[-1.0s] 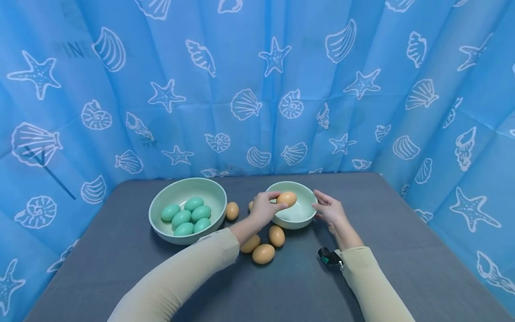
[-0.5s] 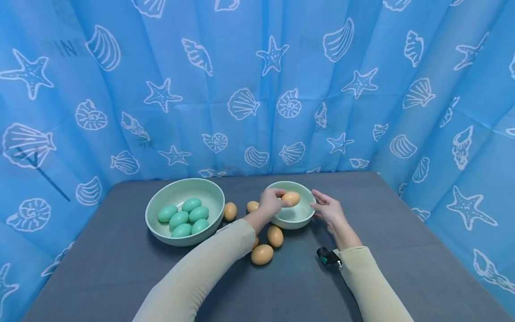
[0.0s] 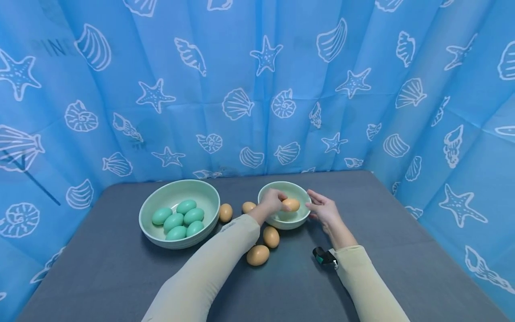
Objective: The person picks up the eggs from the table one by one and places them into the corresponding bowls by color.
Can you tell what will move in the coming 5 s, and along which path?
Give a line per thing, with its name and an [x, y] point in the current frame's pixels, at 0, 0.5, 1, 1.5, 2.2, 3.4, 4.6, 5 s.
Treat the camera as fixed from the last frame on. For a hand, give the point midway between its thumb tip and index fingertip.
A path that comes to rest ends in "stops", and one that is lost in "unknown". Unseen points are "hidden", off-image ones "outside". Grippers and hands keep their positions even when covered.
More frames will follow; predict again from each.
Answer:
left hand: [294, 205] [294, 211] [293, 208] [287, 201] [271, 208] [252, 233] [251, 242] [250, 242]

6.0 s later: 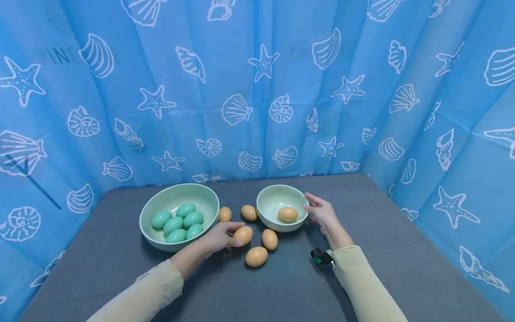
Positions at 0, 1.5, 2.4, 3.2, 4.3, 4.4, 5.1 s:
brown egg: [242, 235] [273, 210] [287, 216] stops
left hand: [250, 235] [278, 208] [292, 215] [291, 218] [286, 209] [285, 206] [259, 205]

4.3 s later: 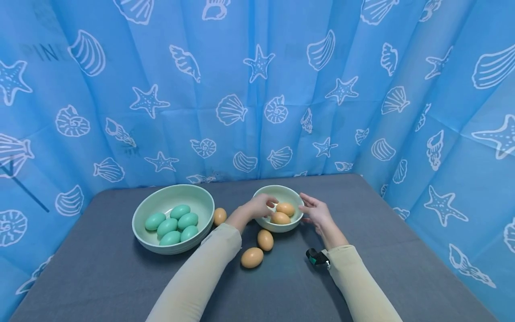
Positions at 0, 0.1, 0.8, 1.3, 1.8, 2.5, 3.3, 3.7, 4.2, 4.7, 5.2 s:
brown egg: [220, 216] [220, 216] [220, 216] [220, 216] [220, 216] [224, 215] [229, 217] [231, 218] [231, 219] [231, 216] [240, 205]
left hand: [282, 209] [281, 206] [254, 206] [241, 213] [230, 220] [230, 218] [232, 217] [235, 218] [234, 220] [235, 216] [245, 205]

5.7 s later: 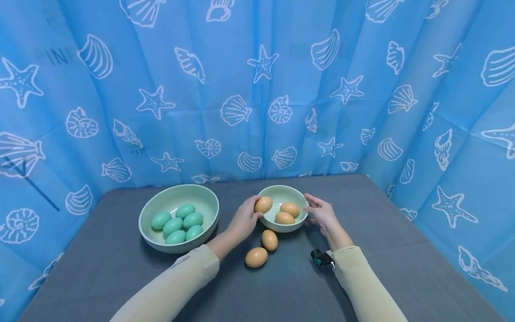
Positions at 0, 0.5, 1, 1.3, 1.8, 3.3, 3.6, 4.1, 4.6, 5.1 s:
brown egg: [263, 205] [277, 207] [284, 218] stops
left hand: [268, 204] [282, 207] [288, 216] [288, 218] [287, 217] [264, 206] [258, 208] [252, 212] stops

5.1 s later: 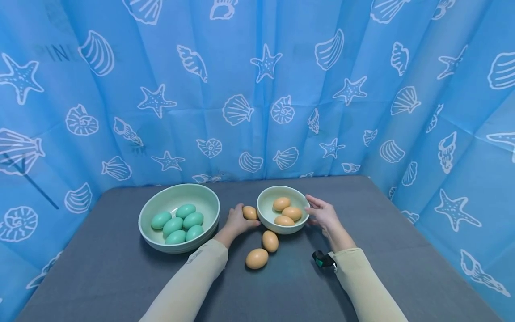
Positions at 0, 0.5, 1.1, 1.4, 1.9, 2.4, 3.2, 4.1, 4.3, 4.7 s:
brown egg: [250, 213] [250, 213] [246, 212] [247, 210] [249, 206] [262, 207] [287, 212] [294, 214] [292, 217] [291, 219]
left hand: [256, 213] [255, 213] [253, 211] [253, 210] [256, 205] [270, 205] [295, 212] [300, 215] [297, 217] [296, 216]

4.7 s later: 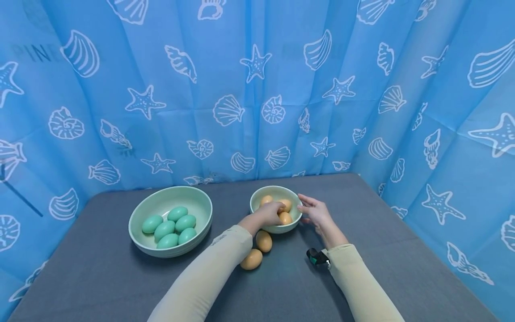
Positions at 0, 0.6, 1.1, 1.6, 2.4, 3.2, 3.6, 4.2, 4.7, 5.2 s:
brown egg: [251, 259] [251, 259] [251, 259] [251, 259] [251, 259] [250, 259] [247, 257] [247, 253] [251, 238] [256, 228]
left hand: [289, 215] [278, 212] [268, 218] [261, 242] [252, 256] [258, 263] [255, 261] [256, 255] [260, 240] [264, 230]

